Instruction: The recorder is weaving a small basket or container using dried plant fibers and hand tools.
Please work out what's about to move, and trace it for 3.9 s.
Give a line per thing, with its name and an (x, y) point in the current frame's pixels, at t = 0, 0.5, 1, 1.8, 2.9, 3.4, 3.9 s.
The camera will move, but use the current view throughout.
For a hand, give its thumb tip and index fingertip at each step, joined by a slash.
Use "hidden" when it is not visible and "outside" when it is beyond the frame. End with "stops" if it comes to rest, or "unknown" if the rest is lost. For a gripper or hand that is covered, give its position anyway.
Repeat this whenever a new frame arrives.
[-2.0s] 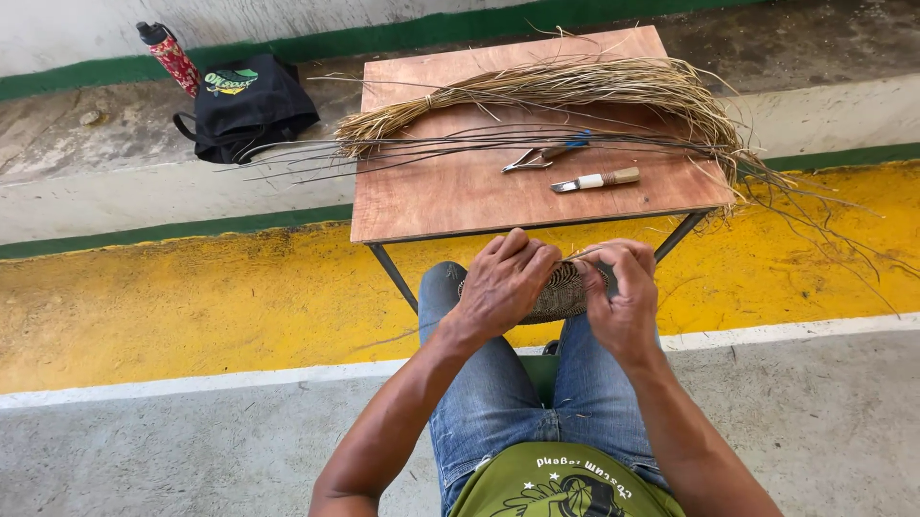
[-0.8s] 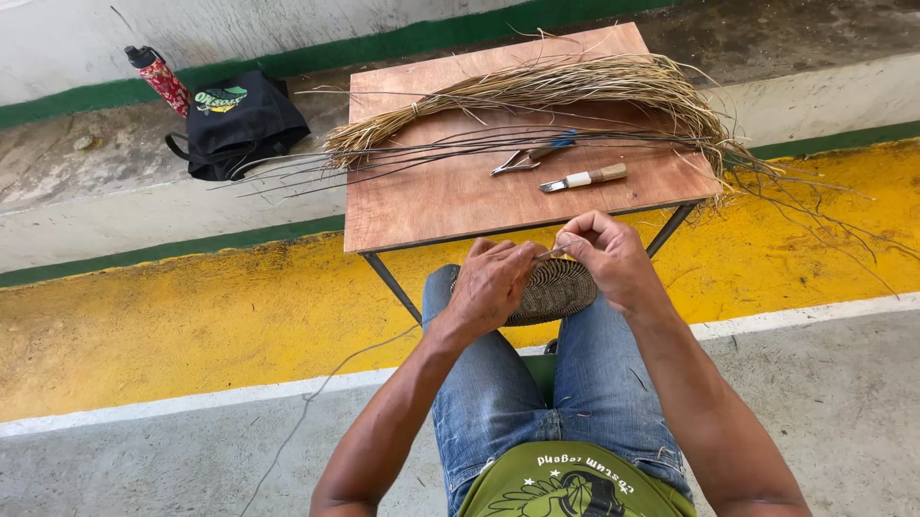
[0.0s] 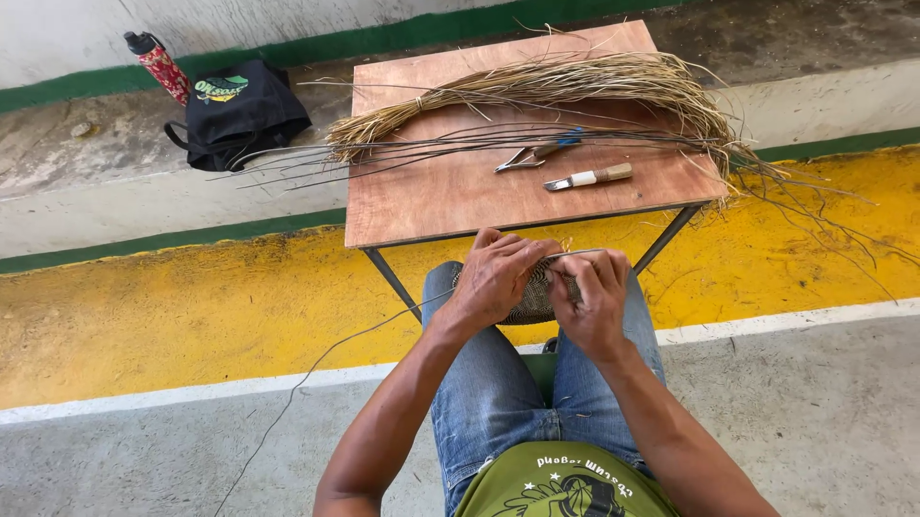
long dark fiber strand: (328, 350) (358, 375) (351, 384) (359, 390) (360, 386) (354, 391) (351, 398)
left hand: (536, 260)/(556, 244) (534, 264)/(544, 243) (544, 263)/(543, 258) stops
right hand: (551, 273)/(558, 267) (553, 275)/(555, 266) (568, 242)/(573, 240) (569, 239)/(567, 229) (553, 271)/(559, 250) (573, 264)/(599, 235) (559, 245)/(565, 242)

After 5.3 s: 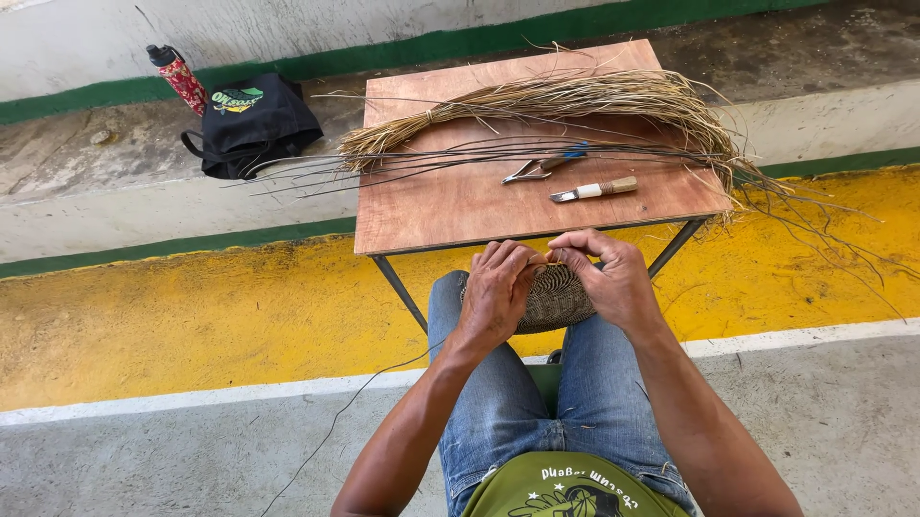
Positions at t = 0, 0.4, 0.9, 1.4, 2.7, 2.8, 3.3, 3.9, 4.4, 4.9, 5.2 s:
long dark fiber strand: (354, 396) (353, 396) (356, 398) (356, 401) (323, 375) (335, 384) (268, 321) (299, 343) (268, 366) (246, 357) (231, 368)
left hand: (539, 268)/(544, 259) (538, 268)/(542, 258) (537, 266)/(542, 256) (536, 263)/(538, 255) (476, 248)/(482, 224) (456, 244)/(472, 231) (511, 270)/(520, 261) (518, 261)/(522, 247) (512, 283)/(522, 263) stops
right hand: (560, 255)/(553, 245) (563, 258)/(552, 253) (556, 260)/(550, 250) (550, 272)/(553, 259) (557, 270)/(559, 261) (558, 270)/(559, 262) (557, 276)/(560, 266) stops

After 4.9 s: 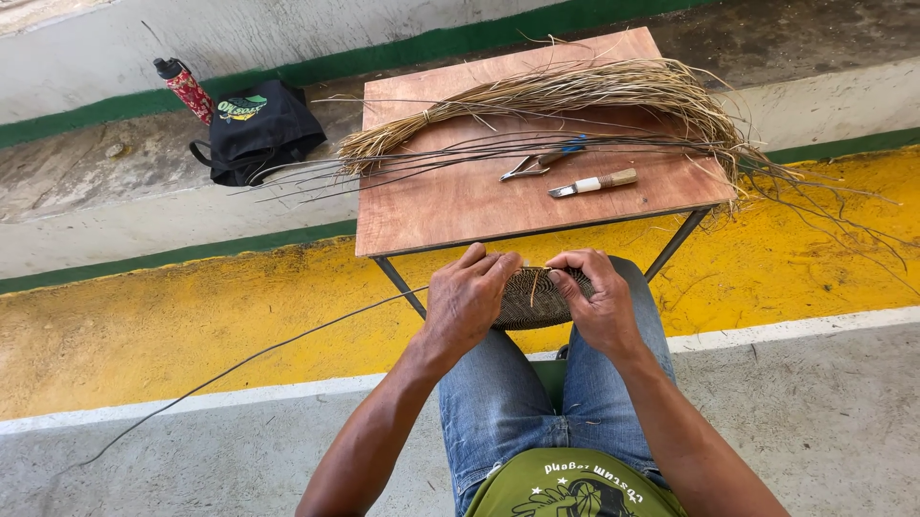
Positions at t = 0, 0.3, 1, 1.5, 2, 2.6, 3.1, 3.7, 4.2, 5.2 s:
long dark fiber strand: (244, 360) (229, 371) (229, 373) (219, 367) (227, 365) (207, 357) (222, 355) (224, 358) stops
left hand: (505, 281)/(515, 258) (505, 279)/(515, 258) (513, 275)/(518, 261) (518, 273)/(521, 261) (531, 262)/(531, 248) (533, 278)/(537, 264) (546, 270)/(535, 267) (527, 278)/(538, 253) (528, 282)/(538, 257) (529, 271)/(529, 254)
right hand: (550, 278)/(553, 267) (550, 276)/(553, 267) (552, 277)/(553, 266) (549, 277)/(549, 264) (547, 271)/(559, 248) (558, 247)/(561, 245) (550, 256)/(543, 243) (551, 261)/(546, 244) (552, 262)/(546, 250) (535, 284)/(542, 274)

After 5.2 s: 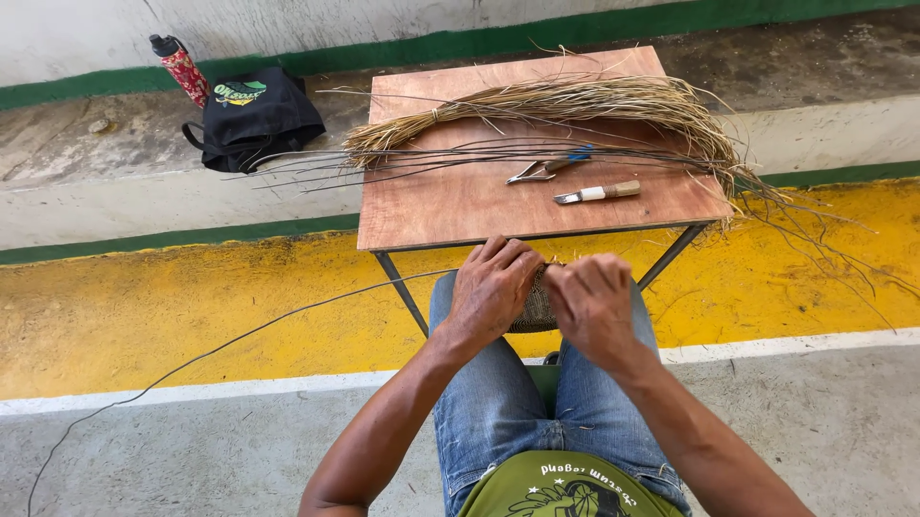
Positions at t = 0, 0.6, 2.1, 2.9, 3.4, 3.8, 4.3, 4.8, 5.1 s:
small round woven basket: (539, 300) (544, 298) (551, 300) (557, 302) (560, 301) (558, 302) (552, 302) stops
long dark fiber strand: (218, 348) (222, 348) (211, 352) (239, 349) (237, 352) (227, 350) stops
left hand: (536, 272)/(538, 256) (538, 273)/(538, 257) (549, 286)/(548, 276) (550, 285)/(547, 276) (559, 286)/(547, 279) (558, 290)/(548, 276) (532, 295)/(545, 273) stops
right hand: (541, 286)/(549, 277) (553, 277)/(566, 251) (568, 272)/(575, 264) (570, 264)/(575, 260) (563, 263)/(562, 250) (563, 280)/(556, 263) stops

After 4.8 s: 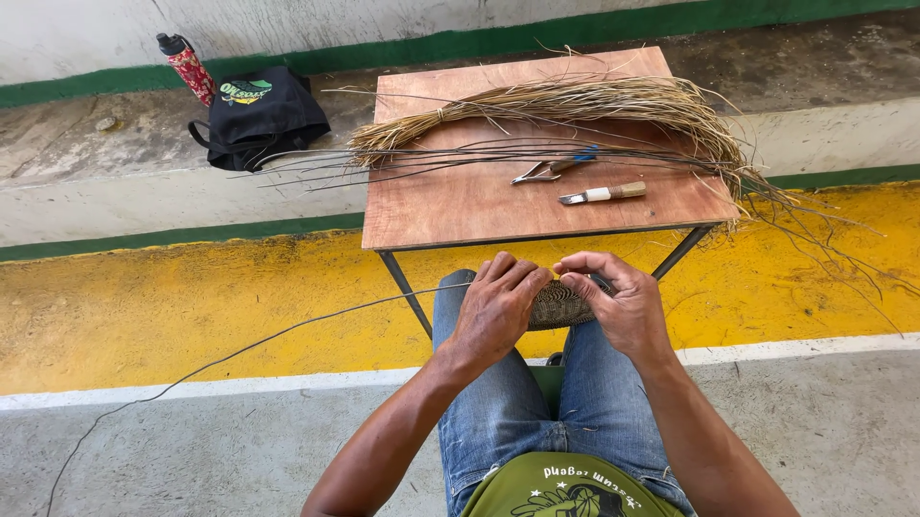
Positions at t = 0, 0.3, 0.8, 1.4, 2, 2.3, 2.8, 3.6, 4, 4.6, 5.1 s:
small round woven basket: (553, 303) (553, 304) (555, 301) (550, 304) (549, 306) (554, 304) (570, 325) (567, 310) stops
long dark fiber strand: (233, 355) (230, 354) (230, 356) (232, 352) (234, 356) (231, 366) (248, 390) (250, 353) (242, 350) (240, 361) (239, 363)
left hand: (535, 294)/(547, 273) (534, 294)/(546, 272) (537, 293)/(551, 269) (541, 292)/(550, 269) (536, 291)/(548, 269) (539, 293)/(555, 268) (545, 343)/(564, 319) (568, 301)/(580, 270) (574, 304)/(585, 281) (570, 313)/(583, 283) (563, 311)/(588, 275)
right hand: (566, 281)/(564, 264) (567, 278)/(564, 264) (570, 275)/(563, 266) (567, 288)/(564, 268) (557, 304)/(563, 290) (570, 284)/(576, 276) (579, 340)/(581, 318) (587, 304)/(589, 288) (580, 303)/(590, 297) (583, 305)/(600, 300) (581, 303)/(614, 269)

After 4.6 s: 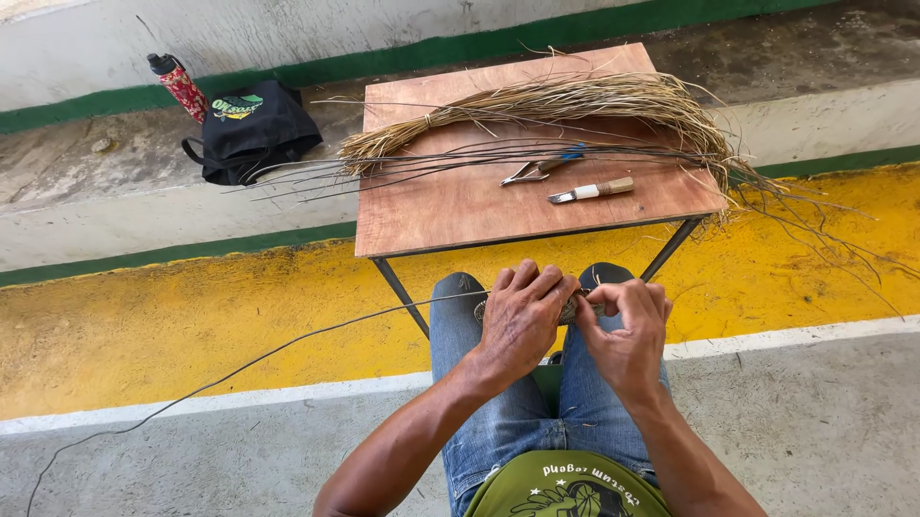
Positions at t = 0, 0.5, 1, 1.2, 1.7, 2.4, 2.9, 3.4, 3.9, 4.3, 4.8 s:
left hand: (563, 312)/(574, 281) (556, 310)/(578, 273) (551, 316)/(564, 290) (553, 313)/(563, 292) (551, 311)/(561, 292) (548, 314)/(559, 292) (555, 305)/(562, 286) (557, 302)/(556, 287) (556, 303)/(557, 288) stops
right hand: (576, 303)/(592, 298) (574, 301)/(605, 266) (573, 303)/(596, 268) (577, 306)/(586, 276) (576, 290)/(570, 276) (575, 293)/(576, 281) (578, 278)/(572, 283) (567, 298)/(570, 286) (562, 285)/(564, 284) (548, 179)/(546, 175) (555, 169)/(547, 164)

